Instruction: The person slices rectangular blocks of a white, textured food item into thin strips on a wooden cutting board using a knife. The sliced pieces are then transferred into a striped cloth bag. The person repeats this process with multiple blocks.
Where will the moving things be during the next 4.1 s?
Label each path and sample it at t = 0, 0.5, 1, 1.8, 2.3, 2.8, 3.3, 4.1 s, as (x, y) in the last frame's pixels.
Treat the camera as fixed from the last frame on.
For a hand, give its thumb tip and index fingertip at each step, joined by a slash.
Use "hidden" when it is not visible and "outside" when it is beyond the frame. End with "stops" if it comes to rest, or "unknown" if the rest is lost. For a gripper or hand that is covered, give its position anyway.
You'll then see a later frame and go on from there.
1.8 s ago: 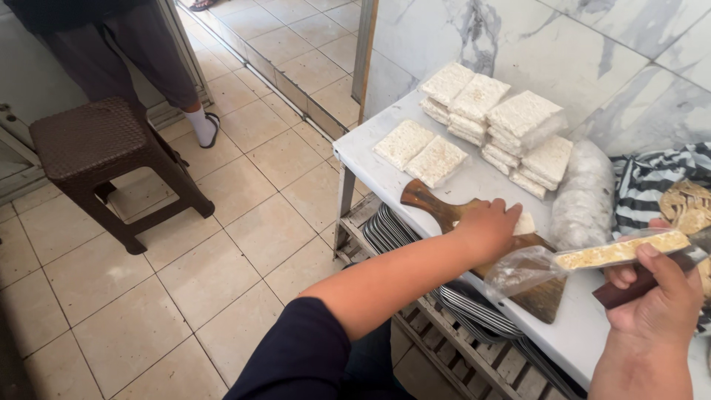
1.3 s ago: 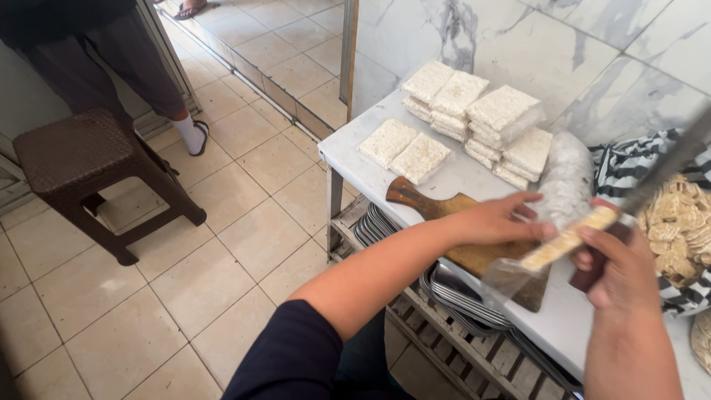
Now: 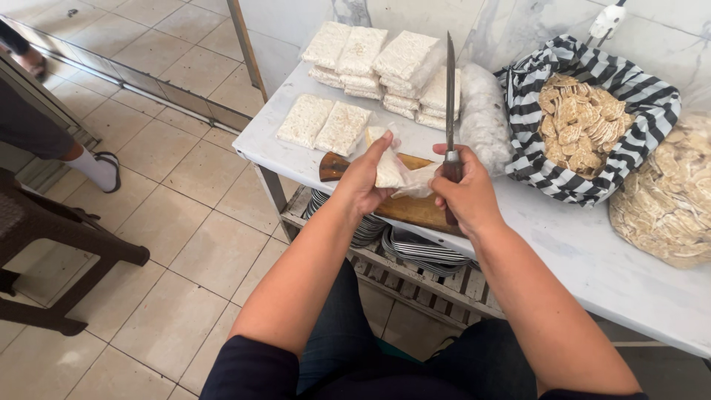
knife with brown handle: (450, 131) (464, 108) (428, 122) (447, 125) (570, 109) (530, 118) (502, 134) (444, 135)
white tempeh half-block: hidden hidden hidden hidden (398, 152) (385, 166) stops
white tempeh half-block: (388, 164) (383, 165) (381, 166) (380, 203) (406, 183) stops
clear plastic wrapper: (418, 179) (418, 171) (403, 160) (421, 175) (514, 158) (488, 149) (470, 167) (424, 157)
left hand: (387, 134)/(399, 142) (392, 157)/(403, 147) (391, 149)/(399, 150) (401, 192)/(408, 187) (404, 168)/(393, 133) (493, 156)/(495, 137) (459, 158)/(472, 140) (413, 152)/(416, 131)
right hand: (431, 181)/(437, 151) (434, 151)/(447, 132) (407, 165)/(413, 150) (432, 163)/(438, 160) (526, 147)/(536, 146) (496, 153)/(498, 151) (470, 175)/(470, 166) (423, 182)/(424, 168)

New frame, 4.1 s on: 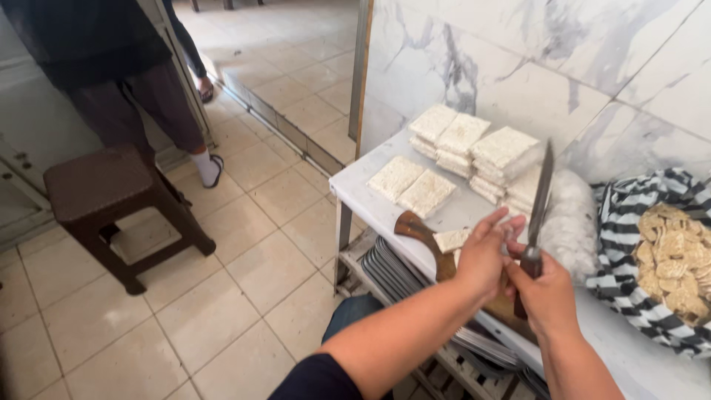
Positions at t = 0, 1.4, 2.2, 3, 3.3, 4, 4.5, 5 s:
knife with brown handle: (537, 224) (610, 248) (612, 206) (620, 245) (612, 236) (602, 233) (628, 212) (619, 212)
clear plastic wrapper: (510, 239) (572, 264) (566, 245) (560, 229) (565, 228) (568, 224) (573, 236) (566, 228)
left hand: (501, 231)/(508, 212) (568, 262)/(564, 253) (562, 244)/(555, 241) (551, 230)/(544, 223) (553, 229)/(546, 226) (548, 232)/(551, 210) (553, 249)/(562, 220) (551, 237)/(554, 213)
right hand: (504, 261)/(507, 249) (568, 269)/(577, 269) (571, 243)/(599, 232) (574, 252)/(607, 235) (567, 237)/(603, 229) (562, 234)/(600, 224) (572, 229)/(618, 226) (564, 222)/(612, 221)

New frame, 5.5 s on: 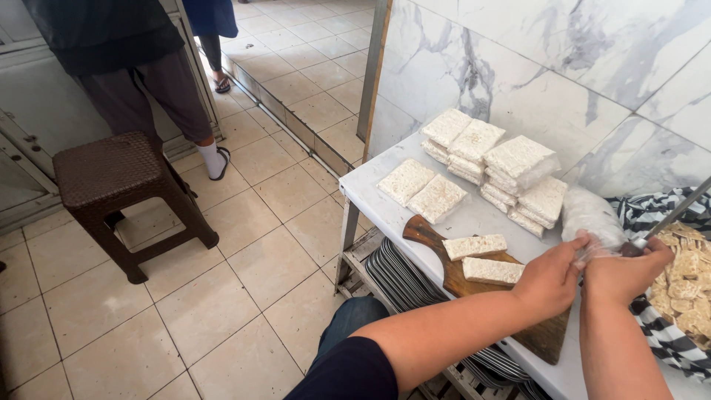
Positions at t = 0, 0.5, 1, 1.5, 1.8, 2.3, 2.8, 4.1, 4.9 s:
knife with brown handle: (655, 231) (650, 239) (636, 257) (639, 257) (642, 253) (647, 256) (614, 268) (576, 348) (577, 359)
white tempeh half-block: (493, 271) (493, 271) (493, 271) (493, 271) (493, 271) (493, 271) (493, 271) (524, 281) (531, 284)
clear plastic wrapper: (594, 249) (597, 258) (598, 257) (602, 264) (594, 262) hidden hidden hidden hidden
left hand: (579, 265)/(584, 239) (582, 265)/(586, 240) (583, 261)/(583, 241) (586, 275)/(584, 248) (593, 276)/(586, 264) (588, 264)/(585, 263) (599, 290)/(574, 270) (518, 271)/(521, 262) (511, 290)/(529, 276)
right hand: (588, 238)/(647, 241) (594, 250)/(647, 248) (590, 263)/(639, 251) (590, 268)/(631, 258) (586, 265)/(628, 261) (592, 266)/(625, 260) (576, 269)/(618, 267) (581, 382)/(581, 359) (576, 391)/(584, 366)

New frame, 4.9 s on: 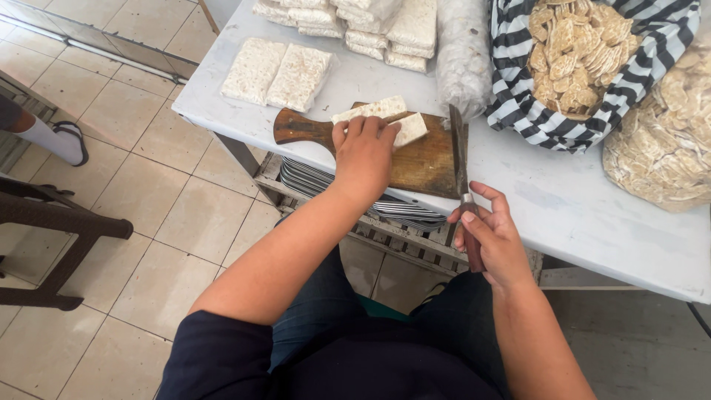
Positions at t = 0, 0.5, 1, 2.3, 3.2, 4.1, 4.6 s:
knife with brown handle: (463, 183) (462, 188) (451, 190) (443, 187) (429, 176) stops
white tempeh half-block: (371, 111) (371, 111) (380, 111) (383, 136) (370, 131) (382, 130) (386, 126)
white tempeh half-block: (402, 131) (395, 129) (384, 141) (385, 158) (368, 151) (380, 151) (397, 147)
left hand: (387, 148)/(397, 123) (379, 147)/(390, 130) (389, 160)/(371, 103) (384, 184)/(371, 119) (365, 176)/(352, 119) (380, 169)/(374, 126) (403, 156)/(399, 127)
right hand: (466, 214)/(472, 185) (465, 222)/(469, 191) (458, 221)/(459, 192) (457, 214)/(453, 202) (444, 203)/(439, 195) stops

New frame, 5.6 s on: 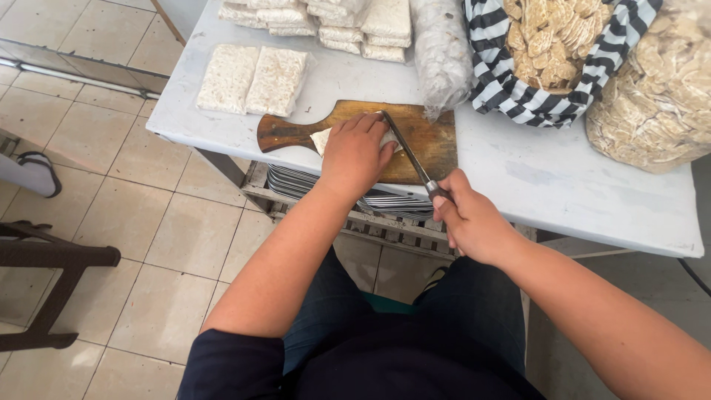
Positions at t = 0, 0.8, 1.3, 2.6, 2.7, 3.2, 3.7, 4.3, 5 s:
knife with brown handle: (423, 176) (423, 179) (426, 178) (426, 181) (422, 178) (426, 173) (410, 167) (413, 165) (403, 161)
right hand: (439, 201)/(441, 195) (437, 206)/(441, 202) (443, 209)/(445, 202) (442, 210)/(445, 204) (436, 205)/(440, 201) (438, 198)/(442, 194) (419, 190)/(425, 187) (423, 186)/(428, 183) (412, 185)/(419, 181)

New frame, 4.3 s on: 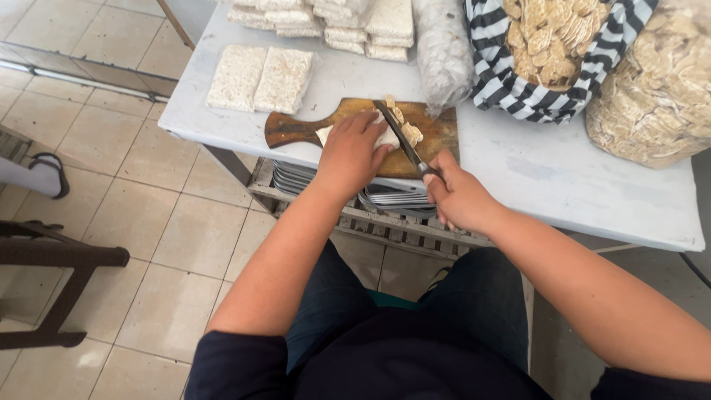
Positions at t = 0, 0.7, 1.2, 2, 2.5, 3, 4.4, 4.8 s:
knife with brown handle: (414, 159) (405, 154) (411, 162) (401, 155) (419, 172) (403, 162) (420, 174) (403, 159)
right hand: (425, 178)/(429, 177) (414, 178)/(420, 174) (423, 184)/(428, 182) (410, 178)/(415, 174) (432, 196)/(436, 191) (412, 184)/(416, 180) (432, 194)/(435, 191) (412, 181)/(417, 179)

